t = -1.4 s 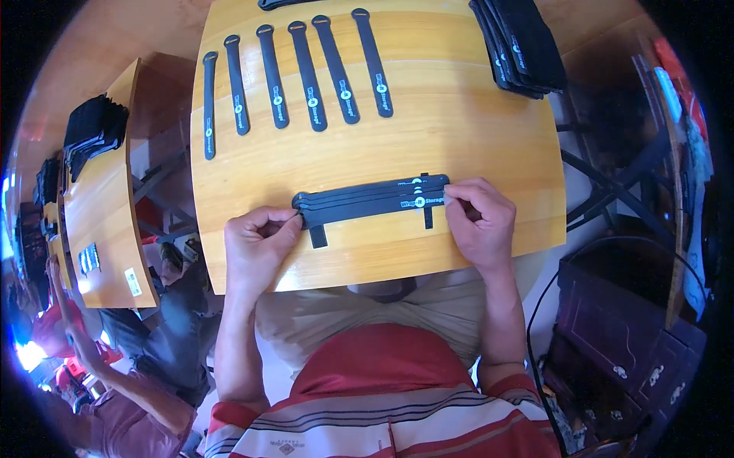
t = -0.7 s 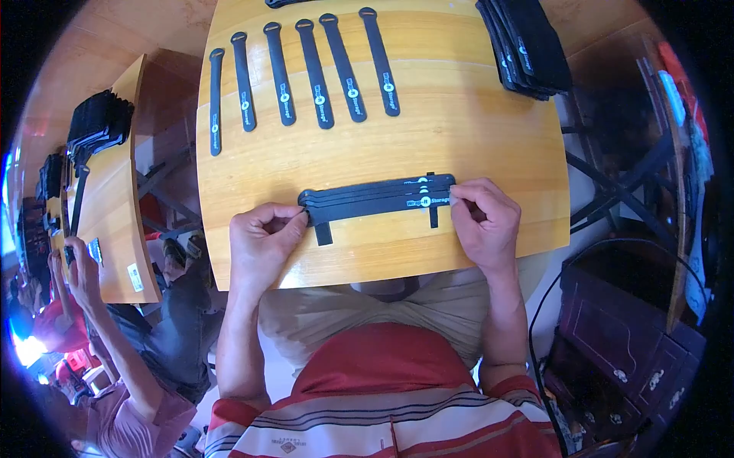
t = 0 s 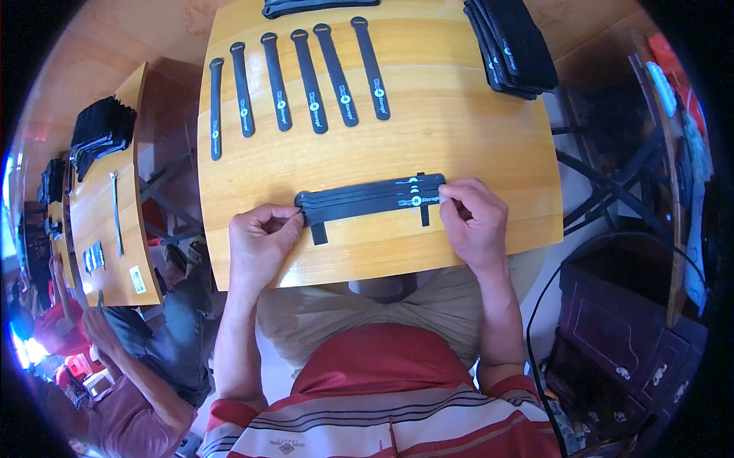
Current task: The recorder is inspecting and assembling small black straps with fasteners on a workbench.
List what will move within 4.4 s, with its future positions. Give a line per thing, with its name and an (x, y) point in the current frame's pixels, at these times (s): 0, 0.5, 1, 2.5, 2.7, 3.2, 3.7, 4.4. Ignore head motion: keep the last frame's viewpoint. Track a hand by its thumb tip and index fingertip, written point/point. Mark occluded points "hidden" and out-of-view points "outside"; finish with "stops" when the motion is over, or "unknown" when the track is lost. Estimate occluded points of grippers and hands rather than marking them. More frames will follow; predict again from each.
black strap with logo: (372, 68) (372, 68) (372, 68) (372, 68) (372, 68) (372, 68) (368, 63) (426, 91)
left hand: (298, 218)/(298, 217) (298, 215)/(298, 216) (295, 213)/(293, 214) (323, 256)/(301, 211) (322, 259)/(301, 216) (325, 261)/(302, 214) (327, 260)/(303, 218) (324, 254)/(300, 214)
right hand: (447, 197)/(445, 190) (445, 196)/(444, 190) (443, 190)/(441, 184) (417, 222)/(429, 180) (421, 222)/(431, 181) (411, 163)/(417, 152) (386, 107)/(393, 94) (457, 136)/(464, 131)

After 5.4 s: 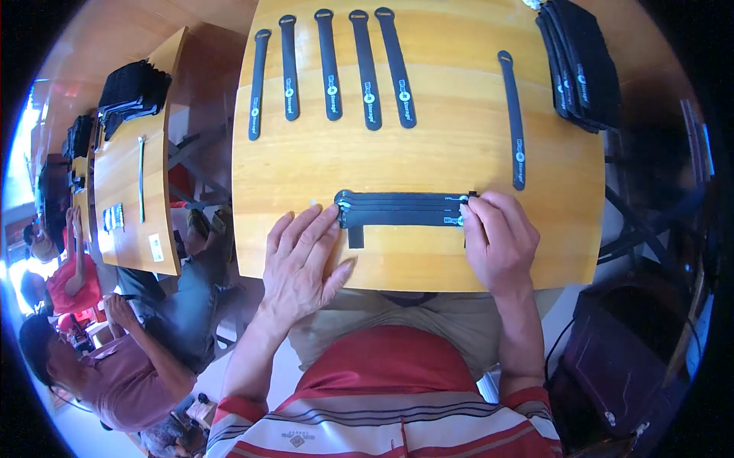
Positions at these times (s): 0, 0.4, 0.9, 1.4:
right hand: (466, 209)/(473, 204) (462, 214)/(470, 203) (462, 215)/(467, 205) (417, 227)/(418, 216)

